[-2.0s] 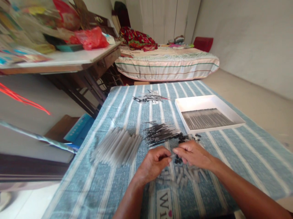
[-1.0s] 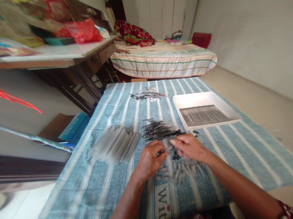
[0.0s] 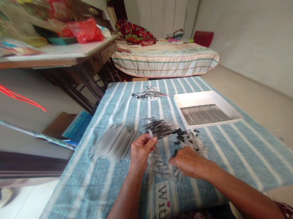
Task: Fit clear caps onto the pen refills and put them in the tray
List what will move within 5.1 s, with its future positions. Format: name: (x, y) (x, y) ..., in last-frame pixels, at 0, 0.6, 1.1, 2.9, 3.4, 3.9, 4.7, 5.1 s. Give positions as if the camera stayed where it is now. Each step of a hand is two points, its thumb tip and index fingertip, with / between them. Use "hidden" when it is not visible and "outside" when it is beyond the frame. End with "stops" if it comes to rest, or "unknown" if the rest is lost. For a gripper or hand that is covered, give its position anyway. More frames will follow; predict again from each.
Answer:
translucent grey pen barrel: (153, 141) (155, 145) (155, 144) (198, 108) (183, 110) (182, 114) hidden hidden
clear pen cap: hidden (170, 158) (167, 156) (203, 116) hidden hidden hidden hidden
left hand: (157, 138)/(155, 140) (152, 136)/(150, 138) (153, 136)/(152, 138) unknown
right hand: (179, 163)/(176, 167) (172, 160)/(175, 166) (168, 159)/(170, 161) (201, 114)/(200, 118) (185, 116)/(184, 117) (184, 117)/(183, 119) (181, 138)/(181, 143) (171, 142)/(172, 144)

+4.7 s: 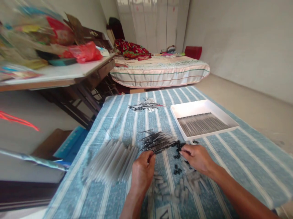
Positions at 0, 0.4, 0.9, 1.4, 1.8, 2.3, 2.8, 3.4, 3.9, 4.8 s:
translucent grey pen barrel: hidden hidden hidden hidden (128, 154) (138, 153) (149, 155) (154, 155) (156, 157) (164, 160)
thin black pen refill: hidden hidden hidden hidden hidden (170, 140) (172, 140) (169, 152) hidden hidden
left hand: (154, 156)/(155, 153) (135, 155)/(135, 153) (135, 160)/(135, 161) (134, 160)/(135, 160) (134, 160)/(136, 160) (144, 154)/(147, 156) (153, 157)/(156, 158) (157, 158)/(157, 153) (160, 159)/(160, 155) (164, 165)/(165, 162)
right hand: (182, 151)/(183, 156) (172, 156)/(173, 158) (166, 154)/(166, 156) (167, 156)/(166, 156) (169, 155)/(165, 156) (180, 140)/(177, 141) (184, 140)/(180, 141) (177, 157)/(177, 159) (177, 173)/(180, 176) (176, 158)/(173, 157)

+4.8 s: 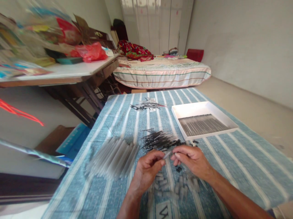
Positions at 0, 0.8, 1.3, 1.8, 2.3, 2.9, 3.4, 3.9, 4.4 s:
translucent grey pen barrel: (164, 158) (165, 160) (166, 159) (170, 161) (171, 165) (172, 168) stops
small black pen tip: (173, 150) (175, 152) (173, 153) (176, 157) (178, 162) (178, 165) hidden hidden hidden
left hand: (164, 162)/(165, 159) (167, 163)/(168, 163) (167, 163)/(168, 162) (169, 165)/(169, 165) (171, 169)/(170, 173) (172, 172)/(172, 175) (174, 175)/(173, 176) (172, 174)/(172, 175) (171, 174)/(172, 174)
right hand: (176, 155)/(173, 154) (177, 153)/(177, 152) (174, 153)/(174, 153) (176, 157)/(177, 157) (178, 164)/(178, 165) (180, 167)/(179, 167) (179, 166)/(181, 174) (176, 168)/(176, 168) (177, 165)/(183, 173)

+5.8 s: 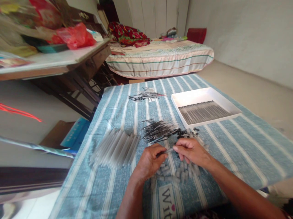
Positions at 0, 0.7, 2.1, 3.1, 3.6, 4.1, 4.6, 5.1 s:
translucent grey pen barrel: (166, 152) (154, 146) (154, 145) (160, 142) (184, 112) (182, 113) hidden hidden
clear pen cap: hidden (171, 168) (170, 148) (170, 144) hidden hidden hidden hidden
left hand: (167, 155)/(169, 157) (160, 146)/(159, 146) (153, 142)/(149, 141) (158, 142)/(158, 141) (160, 141)/(161, 144) (162, 141)/(162, 145) (162, 143)/(162, 146) (165, 145)/(166, 149)
right hand: (174, 147)/(179, 154) (182, 171)/(178, 176) (170, 151)/(173, 149) (169, 144)/(169, 149) (187, 114)/(185, 114) (185, 118)/(184, 118) (179, 106)/(173, 103) (180, 107)/(174, 101)

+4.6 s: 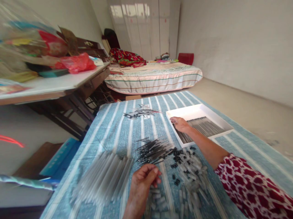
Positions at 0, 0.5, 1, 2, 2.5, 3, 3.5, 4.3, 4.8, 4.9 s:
translucent grey pen barrel: hidden hidden hidden hidden (123, 167) (142, 166) (146, 168) (148, 171) (142, 168) (142, 168)
thin black pen refill: hidden hidden hidden hidden (152, 163) (156, 148) (157, 150) (156, 154) hidden hidden
left hand: (159, 168)/(160, 172) (162, 171)/(163, 175) (156, 174)/(157, 177) (129, 176)/(131, 177) (129, 174)/(131, 175) (143, 170)/(144, 167) (145, 172)/(149, 169) (151, 175)/(152, 171) (145, 173)/(145, 166) (145, 173)/(145, 167)
right hand: (175, 124)/(170, 120) (177, 124)/(171, 119) (180, 123)/(177, 118) (165, 169)/(162, 169) (162, 170)/(162, 170) (167, 147)/(164, 146) (168, 147)/(165, 146) (156, 164)/(156, 163) (153, 190)/(157, 190) (152, 191)/(156, 191)

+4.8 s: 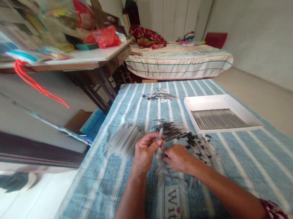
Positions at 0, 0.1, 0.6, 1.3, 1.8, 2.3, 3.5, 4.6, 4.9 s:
translucent grey pen barrel: (160, 137) (159, 138) (161, 138) (165, 142) (172, 148) (173, 150) (175, 152) stops
small black pen tip: hidden hidden hidden (181, 149) (183, 141) (181, 144) (183, 148) hidden hidden
left hand: (163, 142)/(162, 137) (163, 142)/(162, 137) (163, 143)/(163, 138) (168, 145)/(167, 142) (176, 153)/(176, 151) (176, 154)/(176, 153) (175, 156)/(177, 159) (177, 157)/(177, 159) (175, 156)/(177, 157)
right hand: (165, 158)/(168, 159) (164, 159)/(167, 160) (177, 149)/(178, 151) (181, 152)/(181, 154) (185, 142)/(184, 139) (183, 145)/(182, 145) (182, 147)/(185, 153) (182, 147)/(188, 155) (181, 147)/(188, 154)

